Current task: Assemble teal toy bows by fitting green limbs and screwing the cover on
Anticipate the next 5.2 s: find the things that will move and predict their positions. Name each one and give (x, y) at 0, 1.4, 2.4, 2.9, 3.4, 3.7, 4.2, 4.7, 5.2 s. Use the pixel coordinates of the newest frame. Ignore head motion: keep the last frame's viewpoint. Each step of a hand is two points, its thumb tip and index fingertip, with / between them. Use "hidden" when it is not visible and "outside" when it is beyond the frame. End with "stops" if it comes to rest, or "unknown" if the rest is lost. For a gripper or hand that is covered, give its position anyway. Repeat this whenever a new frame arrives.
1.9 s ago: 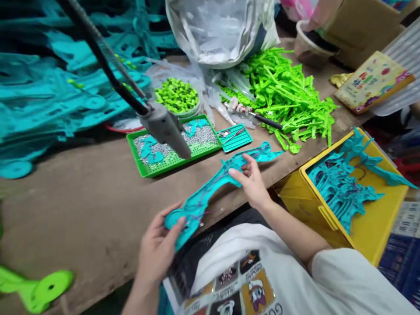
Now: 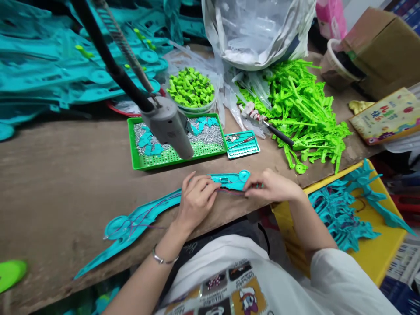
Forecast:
teal toy bow body with wires: (190, 191) (188, 192) (183, 199) (182, 203) (184, 199) (184, 200) (182, 203) (185, 201) (183, 192)
left hand: (214, 189)/(220, 185) (211, 198)/(205, 177) (207, 202)/(199, 179) (206, 205)/(199, 182) (205, 205)/(197, 182) (205, 205)/(196, 183) (205, 207)/(195, 183) (203, 205)/(199, 183) (199, 199)/(195, 178)
right hand: (248, 191)/(244, 191) (237, 139)/(234, 139) (237, 140)/(235, 139) (221, 182)/(219, 181) (228, 167)/(221, 165) (234, 141)/(231, 141) (226, 169)/(221, 168) (220, 182)/(217, 183) (237, 186)/(229, 178)

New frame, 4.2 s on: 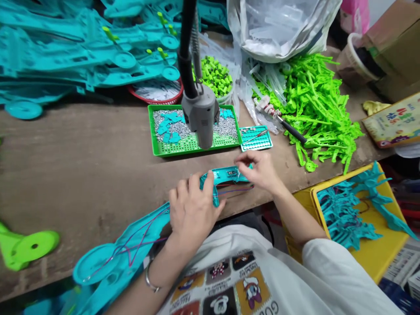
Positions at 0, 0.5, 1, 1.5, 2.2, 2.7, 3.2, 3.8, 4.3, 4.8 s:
teal toy bow body with wires: (197, 191) (200, 189) (198, 181) (199, 176) (199, 176) (201, 176) (183, 202) (200, 183) (206, 180) (205, 177)
left hand: (219, 196)/(211, 173) (218, 194)/(215, 173) (212, 188)/(210, 168) (224, 198)/(223, 185) (238, 200)/(241, 201) (141, 212)/(131, 211) (134, 208)/(133, 203) (129, 189)/(125, 185) (162, 192)/(157, 193) (160, 188)/(155, 186)
right hand: (241, 161)/(237, 160) (234, 173)/(231, 175) (251, 179)/(244, 171) (252, 193)/(250, 193) (246, 203)/(243, 196) (245, 190)/(243, 188) (178, 207)/(163, 203) (184, 184)/(185, 183) (239, 167)/(223, 159) (364, 162)/(345, 156)

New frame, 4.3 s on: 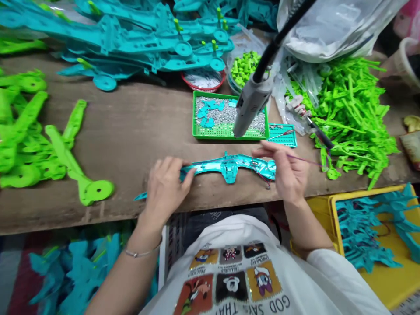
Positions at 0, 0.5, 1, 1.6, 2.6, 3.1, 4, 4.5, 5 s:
left hand: (195, 168)/(190, 167) (192, 164)/(187, 162) (189, 163)/(190, 161) (175, 170)/(175, 167) (174, 170)/(169, 170) (220, 181)/(213, 187) (221, 177)/(220, 175) (226, 178)/(220, 174) (225, 171)/(224, 170)
right hand: (277, 153)/(262, 144) (402, 174)/(381, 164) unknown

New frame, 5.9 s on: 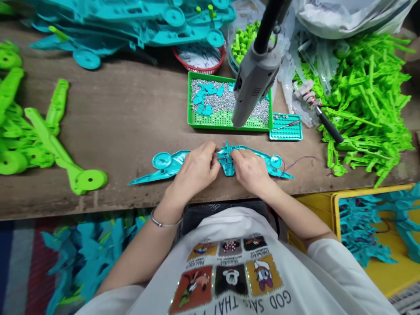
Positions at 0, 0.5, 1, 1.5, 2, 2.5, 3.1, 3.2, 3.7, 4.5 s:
left hand: (215, 158)/(221, 154) (213, 157)/(218, 153) (213, 159)/(218, 153) (212, 160)/(218, 153) (208, 161)/(213, 153) (209, 165)/(212, 157) (193, 159)/(189, 154) (175, 159)/(159, 154) (133, 163)/(115, 162) (122, 159)/(103, 155)
right hand: (237, 159)/(232, 159) (243, 163)/(233, 155) (243, 160)/(234, 154) (241, 161)/(229, 155) (243, 155)/(241, 147) (237, 161)/(233, 150) (237, 156)/(232, 151) (243, 154)/(234, 152) (253, 154)/(249, 153) (248, 155)/(232, 151)

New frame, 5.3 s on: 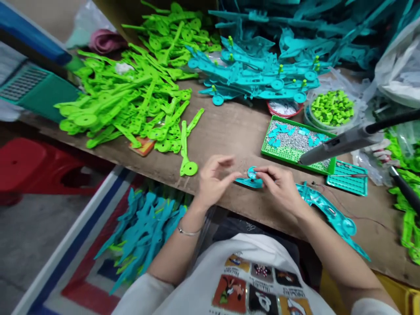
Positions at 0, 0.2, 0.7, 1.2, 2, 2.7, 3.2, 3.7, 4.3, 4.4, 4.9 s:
teal toy bow body with wires: (299, 192) (299, 188) (305, 196) (304, 193) (300, 192) (300, 194) (300, 196) (302, 196) (319, 204) stops
green bow limb with round disc end: hidden hidden hidden hidden (110, 116) (149, 104) (177, 116) (203, 137) (238, 175) (239, 171) (243, 171)
left hand: (233, 167)/(226, 158) (193, 153)/(180, 148) (197, 147)/(193, 142) (155, 97)/(141, 92) (137, 108)/(108, 94) (162, 106)/(161, 101) (188, 115)/(182, 117) (213, 125)/(216, 127) (251, 182)/(251, 187) (251, 180)/(255, 182) (253, 181)/(266, 172)
right hand: (260, 173)/(254, 170) (271, 167)/(266, 167) (270, 175)/(266, 173) (269, 175)/(264, 173) (269, 176)/(265, 172) (269, 175)/(265, 172) (269, 175)/(265, 173) (269, 175)/(264, 173) (280, 184)/(275, 183) (280, 185)/(275, 183) (287, 180)/(282, 179)

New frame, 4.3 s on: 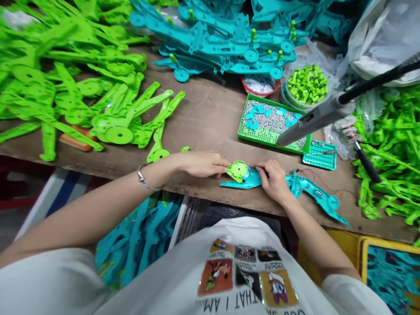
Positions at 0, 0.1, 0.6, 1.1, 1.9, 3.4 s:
green bow limb with round disc end: (213, 164) (215, 159) (220, 159) (224, 157) stops
left hand: (228, 170)/(230, 175) (228, 168)/(234, 169) (231, 168)/(245, 158) (233, 168)/(247, 159) (234, 170)/(245, 161) (228, 168)/(228, 167)
right hand: (259, 169)/(254, 168) (259, 169)/(254, 168) (266, 164)/(260, 163) (265, 164)/(260, 163) (264, 165)/(259, 164) (231, 165)/(232, 165)

